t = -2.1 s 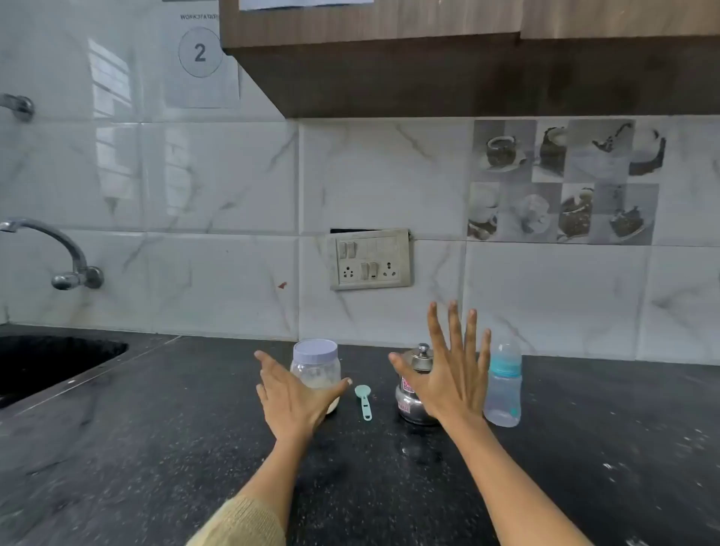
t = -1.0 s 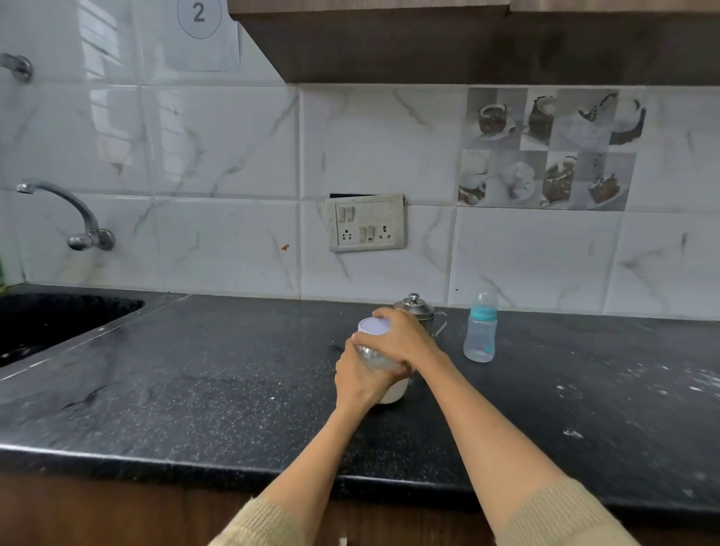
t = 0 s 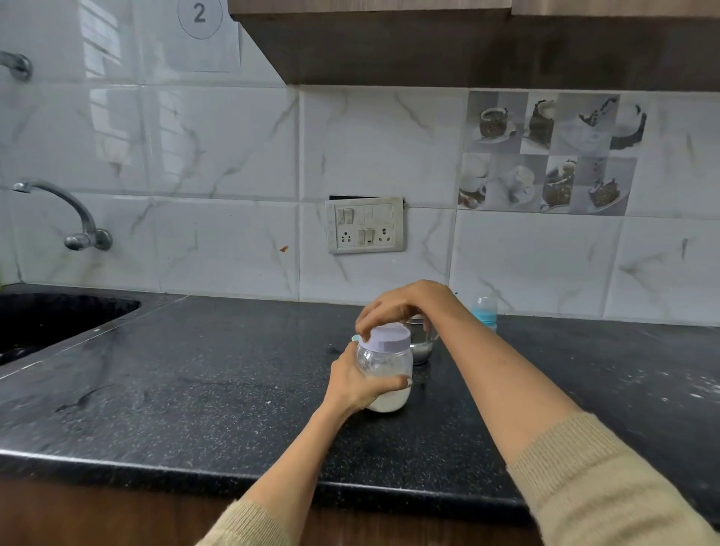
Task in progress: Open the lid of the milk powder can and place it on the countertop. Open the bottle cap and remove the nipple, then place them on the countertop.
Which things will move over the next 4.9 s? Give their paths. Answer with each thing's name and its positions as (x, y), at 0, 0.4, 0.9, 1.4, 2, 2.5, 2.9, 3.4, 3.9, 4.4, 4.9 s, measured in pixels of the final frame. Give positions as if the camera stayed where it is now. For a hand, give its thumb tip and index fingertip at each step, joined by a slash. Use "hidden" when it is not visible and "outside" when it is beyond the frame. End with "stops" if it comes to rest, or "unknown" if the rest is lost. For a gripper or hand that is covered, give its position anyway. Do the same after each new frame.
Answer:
clear jar of milk powder: (385, 371) (386, 373) (386, 373) (385, 373) (375, 367) (331, 357) (307, 342) (309, 331) stops
lavender jar lid: (386, 335) (386, 335) (386, 335) (382, 333) (383, 303) (408, 358) (344, 405) (311, 396) stops
left hand: (409, 379)/(378, 343) (409, 378)/(377, 342) (409, 378)/(378, 341) (412, 378)/(377, 342) (394, 358)/(368, 344) (354, 346)/(321, 341) (322, 331)/(302, 332) (324, 321)/(307, 321) (329, 317)/(309, 318) (359, 299)/(301, 278) (499, 327)/(461, 316)
right hand: (362, 343)/(361, 326) (360, 353)/(359, 325) (360, 351)/(356, 328) (367, 358)/(343, 322) (382, 326)/(365, 288) (407, 384)/(424, 360) (353, 432)/(377, 398) (314, 421)/(335, 385) (313, 420)/(338, 382) (382, 349)/(403, 338) (484, 334)/(517, 320)

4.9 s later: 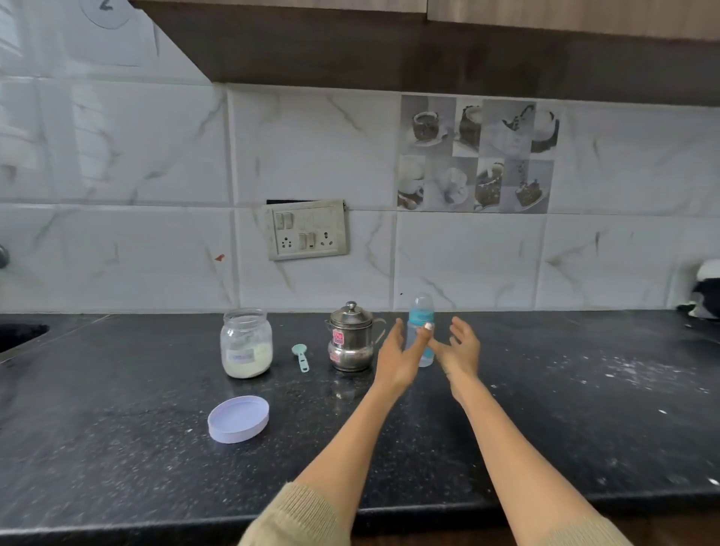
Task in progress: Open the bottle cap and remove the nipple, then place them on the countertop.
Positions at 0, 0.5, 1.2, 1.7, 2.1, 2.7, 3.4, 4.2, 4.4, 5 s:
translucent baby bottle: (420, 343) (421, 341) (372, 381) (344, 394) stops
clear bottle cap: (422, 305) (422, 305) (371, 329) (343, 336) (341, 333) (341, 335) (355, 310) (416, 385) (414, 379) (401, 386)
bottle nipple with teal ring: (421, 317) (421, 317) (371, 346) (344, 354) stops
left hand: (431, 327)/(397, 317) (426, 355)/(397, 334) (381, 381)/(365, 363) (355, 392)/(336, 372) stops
right hand: (420, 334)/(452, 318) (423, 328)/(446, 320) (366, 370)/(378, 356) (316, 314)/(354, 315) (328, 344)/(350, 319) (319, 338)/(345, 320) (348, 326)/(334, 303) (407, 386)/(423, 365) (406, 382)/(426, 364) (300, 336)/(345, 334)

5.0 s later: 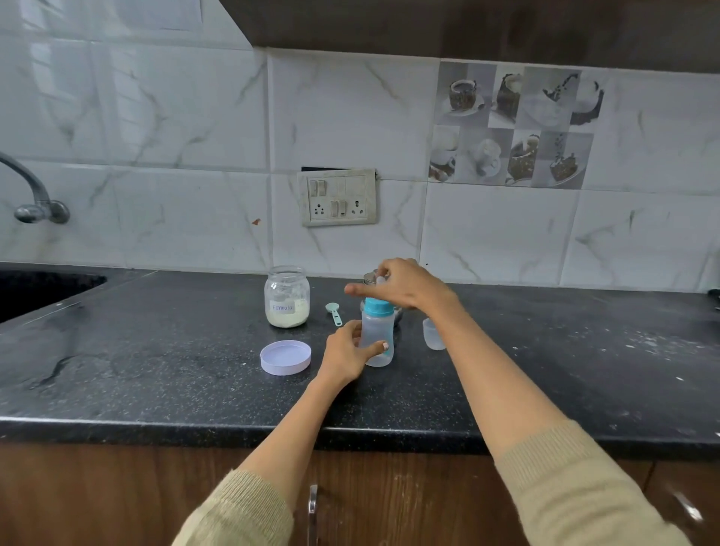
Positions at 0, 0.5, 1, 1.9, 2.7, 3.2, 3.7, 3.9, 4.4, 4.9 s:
translucent baby bottle: (378, 339) (377, 339) (374, 338) (372, 335) (371, 332) (369, 328) (365, 330) (365, 331) (370, 332) (372, 332)
right hand: (344, 286)/(381, 289) (360, 306)/(385, 295) (359, 310)/(383, 298) (361, 312)/(366, 302) (362, 315)/(368, 300) (385, 309)/(384, 307) (397, 291)/(392, 305) (395, 294)/(375, 283) (346, 292)/(387, 302) (353, 322)/(382, 309)

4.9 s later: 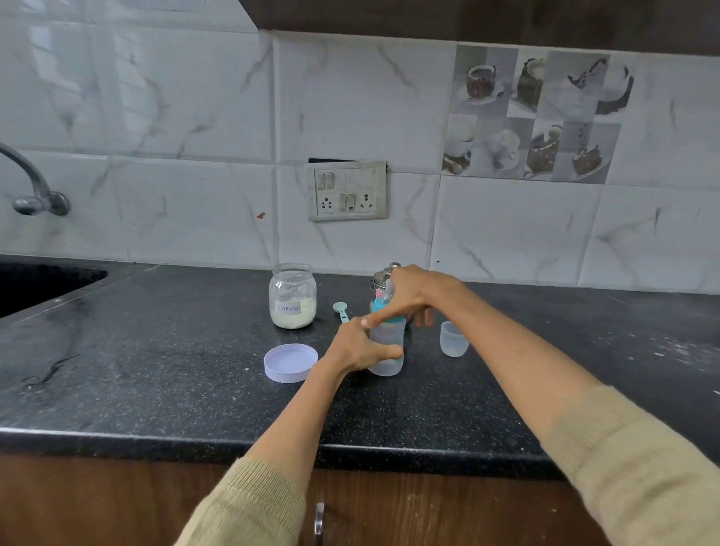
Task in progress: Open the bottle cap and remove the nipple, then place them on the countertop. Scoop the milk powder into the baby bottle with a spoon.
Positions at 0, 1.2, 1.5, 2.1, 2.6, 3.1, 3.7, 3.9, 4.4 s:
bottle nipple with teal ring: (387, 310) (393, 310) (394, 295) (454, 348) (481, 373) (473, 372) stops
left hand: (397, 348)/(382, 340) (395, 357)/(395, 343) (397, 356)/(395, 340) (401, 357)/(382, 335) (402, 356)/(382, 337) (408, 345)/(382, 316) (305, 282)/(254, 265) (312, 296)/(254, 277) (321, 304)/(265, 287)
right hand: (364, 328)/(394, 313) (373, 321)/(378, 309) (385, 310)/(373, 295) (441, 353)/(473, 342) (467, 365)/(467, 351) (474, 328)/(476, 322) (348, 273)/(352, 270) (347, 303)/(349, 296) (340, 312)/(345, 307)

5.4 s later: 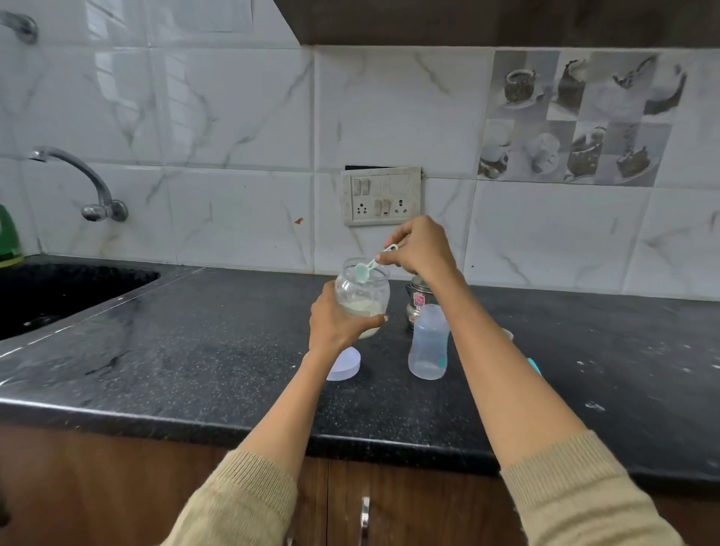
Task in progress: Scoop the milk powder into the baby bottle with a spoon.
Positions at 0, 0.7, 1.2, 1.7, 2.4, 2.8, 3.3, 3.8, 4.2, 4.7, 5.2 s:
clear jar of milk powder: (362, 297) (384, 313) (382, 313) (385, 316) (384, 319) (379, 313) (346, 291) (339, 298) stops
mint green measuring spoon: (374, 262) (390, 303) (382, 298) (388, 309) (399, 290) (395, 281) (401, 251) (409, 273) (428, 270) (459, 287) (452, 301)
left hand: (385, 316)/(346, 286) (407, 335)/(369, 296) (405, 335)/(366, 297) (409, 341)/(369, 302) (407, 339)/(367, 303) (405, 329)/(364, 302) (375, 299)/(331, 288) (361, 308)/(320, 295) (357, 288)/(295, 270) (468, 343)/(418, 310) (454, 346)/(422, 322)
right hand: (375, 259)/(386, 251) (395, 282)/(388, 287) (380, 283)/(383, 281) (385, 297)/(384, 300) (418, 281)/(422, 285) (415, 276)/(418, 281) (420, 249)/(422, 251) (425, 270)/(430, 270) (446, 267)/(449, 268) (482, 285)/(487, 287) (471, 298)/(472, 299)

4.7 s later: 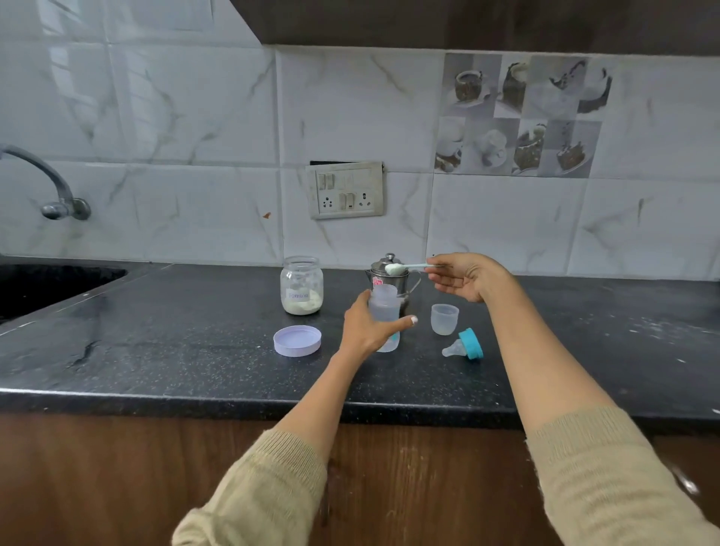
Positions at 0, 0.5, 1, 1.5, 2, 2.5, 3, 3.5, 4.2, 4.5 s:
mint green measuring spoon: (406, 267) (402, 280) (396, 285) (390, 282) (389, 286) (388, 285) (392, 285) (391, 286) (344, 228) (317, 244)
left hand: (414, 315)/(373, 290) (403, 320)/(377, 301) (404, 320)/(378, 302) (404, 320)/(377, 304) (404, 320)/(376, 302) (404, 320)/(376, 301) (404, 320)/(377, 302) (403, 319)/(377, 302) (406, 322)/(382, 307) (393, 320)/(382, 315)
right hand: (426, 264)/(430, 266) (418, 276)/(419, 277) (410, 273)/(415, 277) (391, 269)/(393, 265) (394, 277)/(392, 270) (400, 278)/(399, 275) (404, 280)/(404, 279) (405, 282)/(405, 279) (352, 213)/(357, 209) (322, 233)/(325, 229)

